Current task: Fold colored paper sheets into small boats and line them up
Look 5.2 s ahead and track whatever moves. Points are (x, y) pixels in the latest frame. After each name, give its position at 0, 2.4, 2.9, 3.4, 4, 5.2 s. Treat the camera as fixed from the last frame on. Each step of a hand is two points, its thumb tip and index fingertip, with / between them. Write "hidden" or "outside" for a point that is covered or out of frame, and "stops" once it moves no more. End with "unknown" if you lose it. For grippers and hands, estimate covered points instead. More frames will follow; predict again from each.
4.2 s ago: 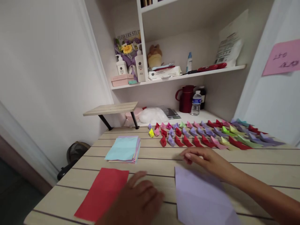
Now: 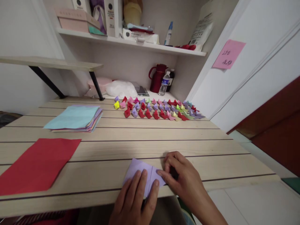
lavender paper sheet: (144, 176) (161, 182) (151, 186) (144, 177) (142, 178) (143, 172)
right hand: (162, 168)/(167, 172) (158, 166)/(158, 165) (137, 164)/(128, 157) (159, 209)/(147, 179) (152, 177)/(156, 175) (151, 174)/(155, 168)

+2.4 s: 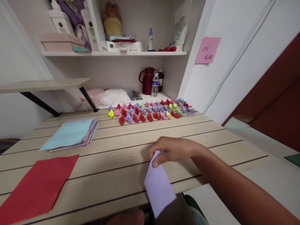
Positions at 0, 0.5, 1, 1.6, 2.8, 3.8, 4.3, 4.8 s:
lavender paper sheet: (158, 186) (150, 191) (143, 183) (141, 184) (142, 178) (143, 177) (148, 187) (142, 185)
right hand: (154, 170)/(155, 168) (135, 172)/(125, 166) (160, 213)/(145, 185) (151, 181)/(154, 179) (150, 178)/(153, 172) (164, 195)/(153, 179) (168, 194)/(162, 191) (162, 153)/(159, 154)

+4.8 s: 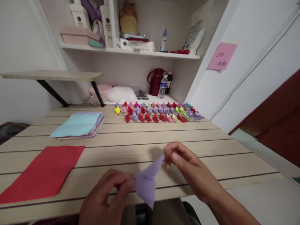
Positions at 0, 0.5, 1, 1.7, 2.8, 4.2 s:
lavender paper sheet: (147, 182) (145, 134) (147, 130) (147, 131) (147, 136) (144, 151)
left hand: (133, 178)/(133, 180) (142, 133)/(140, 135) (143, 131)/(138, 136) (142, 130)/(136, 136) (142, 132)/(137, 138) (136, 141)/(139, 133)
right hand: (170, 154)/(166, 154) (156, 120)/(143, 132) (145, 131)/(148, 134) (147, 128)/(146, 135) (152, 129)/(148, 123) (146, 145)/(144, 140)

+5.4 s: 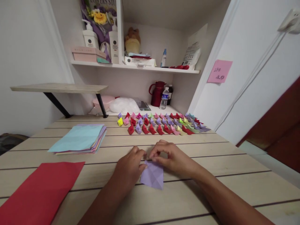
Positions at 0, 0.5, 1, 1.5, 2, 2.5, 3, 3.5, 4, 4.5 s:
left hand: (142, 166)/(147, 159) (137, 152)/(143, 151) (152, 192)/(150, 171) (145, 181)/(153, 172) (142, 175)/(148, 173) (142, 175)/(148, 174) stops
right hand: (154, 160)/(151, 161) (152, 170)/(144, 163) (150, 171)/(146, 164) (152, 167)/(145, 162) (155, 168)/(147, 163) (154, 168)/(146, 163) (152, 168)/(146, 163) (152, 166)/(145, 163) (154, 165)/(146, 163) (153, 161)/(146, 163)

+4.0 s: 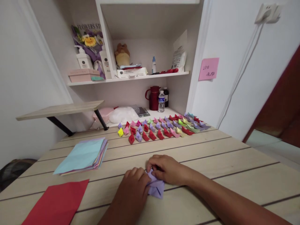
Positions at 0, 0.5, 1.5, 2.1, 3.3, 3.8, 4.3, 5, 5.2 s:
lavender paper sheet: (155, 185) (156, 184) (154, 186) (153, 186) (153, 186) (153, 186) (153, 185) (159, 223) outside
left hand: (146, 186)/(151, 185) (148, 187)/(152, 186) (147, 182)/(146, 186) (149, 184)/(146, 188) (138, 180)/(155, 170) (139, 181)/(152, 173) (141, 182)/(151, 175) outside/(156, 204) outside
right hand: (157, 174)/(149, 173) (156, 170)/(149, 173) (162, 196)/(153, 180) (155, 178)/(154, 178) (158, 181)/(155, 173) (153, 176)/(154, 176) (157, 180)/(153, 177) outside/(154, 210) outside

